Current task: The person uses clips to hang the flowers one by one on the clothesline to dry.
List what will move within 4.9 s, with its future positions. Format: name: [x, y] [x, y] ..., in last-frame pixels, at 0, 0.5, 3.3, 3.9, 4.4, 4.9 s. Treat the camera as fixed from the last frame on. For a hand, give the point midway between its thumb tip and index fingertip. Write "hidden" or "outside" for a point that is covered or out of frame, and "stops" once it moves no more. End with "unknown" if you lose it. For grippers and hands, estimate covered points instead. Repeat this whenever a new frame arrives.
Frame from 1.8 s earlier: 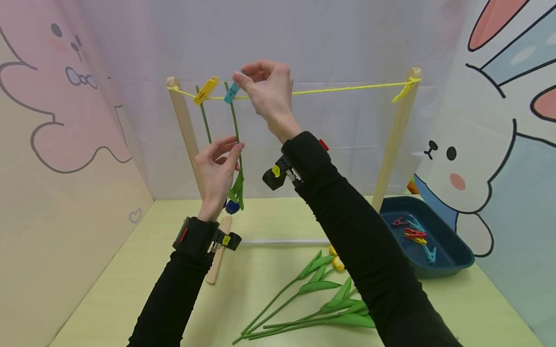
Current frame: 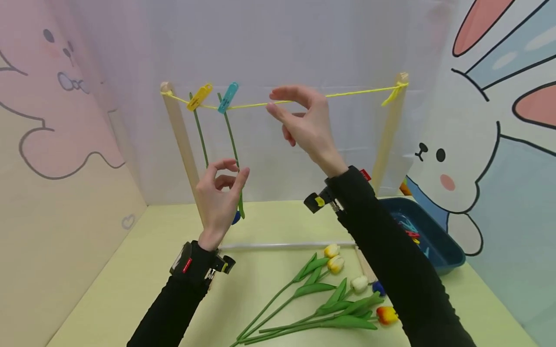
light blue clothespin: hidden hidden hidden [418, 229] [396, 228] [377, 225]
left hand: [242, 167] [257, 211] [273, 286] [273, 287] stops
right hand: [270, 100] [328, 143] unknown

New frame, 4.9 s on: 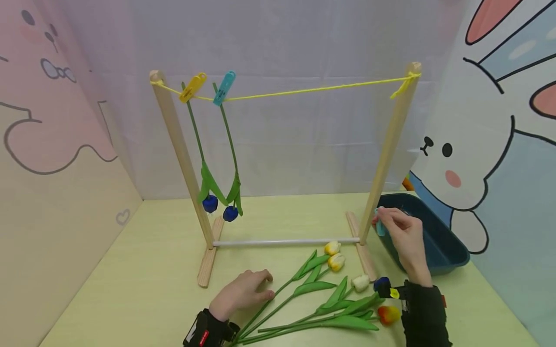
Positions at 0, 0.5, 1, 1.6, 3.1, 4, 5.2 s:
light blue clothespin: [381, 225] [376, 219] [378, 217] [381, 217] [389, 213] stops
yellow tulip: [291, 280] [291, 280] [291, 279] [291, 271] [277, 238] [271, 230] [246, 224]
left hand: [272, 290] [273, 294] [269, 298] [269, 290] [256, 252] [248, 241] [228, 227]
right hand: [375, 215] [377, 206] [379, 206] [381, 207] [396, 204] stops

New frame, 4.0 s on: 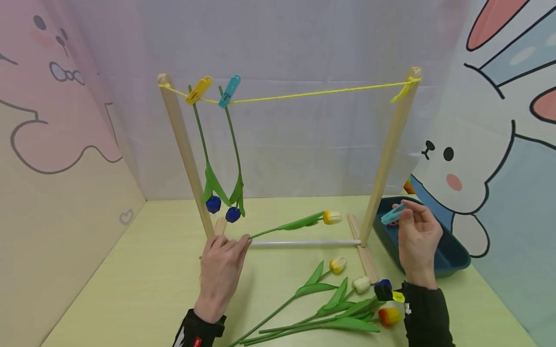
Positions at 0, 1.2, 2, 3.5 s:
light blue clothespin: [393, 214] [391, 214] [380, 211] [338, 162]
yellow tulip: [274, 230] [249, 225] [246, 220] [258, 186]
left hand: [250, 241] [231, 227] [242, 210] [259, 183]
right hand: [403, 206] [400, 207] [390, 205] [347, 157]

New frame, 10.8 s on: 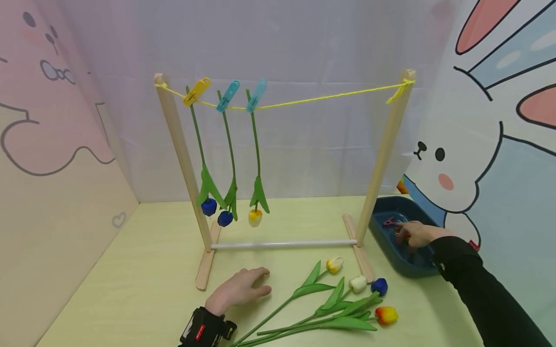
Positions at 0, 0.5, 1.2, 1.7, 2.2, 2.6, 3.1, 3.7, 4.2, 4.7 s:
yellow tulip: [291, 297] [291, 297] [291, 297] [291, 297] [291, 297] [291, 297] [291, 297] [291, 297] [288, 289] [286, 284]
left hand: [269, 283] [270, 284] [270, 283] [271, 284] [271, 283] [272, 288] [274, 303] [275, 309] [271, 303] [269, 293]
right hand: [403, 247] [404, 245] [399, 238] [403, 236] [396, 219] [389, 209] [379, 215] [380, 213] [376, 212] [382, 214]

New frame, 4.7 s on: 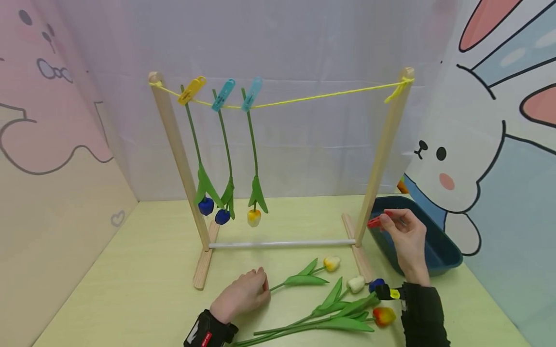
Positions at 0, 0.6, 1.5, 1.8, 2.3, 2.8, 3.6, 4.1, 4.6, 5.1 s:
yellow tulip: [283, 283] [279, 274] [267, 255] [267, 244] [262, 238] [256, 243] [264, 212] [274, 192] [277, 182] [278, 175]
red clothespin: [378, 222] [385, 220] [384, 216] [384, 216] [384, 217] [384, 218] [381, 195] [372, 164] [357, 144] [345, 125]
left hand: [266, 293] [266, 280] [256, 259] [253, 252] [245, 238] [245, 232] [262, 208] [275, 186] [279, 174] [281, 167]
right hand: [380, 214] [393, 212] [391, 210] [390, 210] [390, 210] [389, 210] [386, 190] [377, 157] [364, 135] [350, 114]

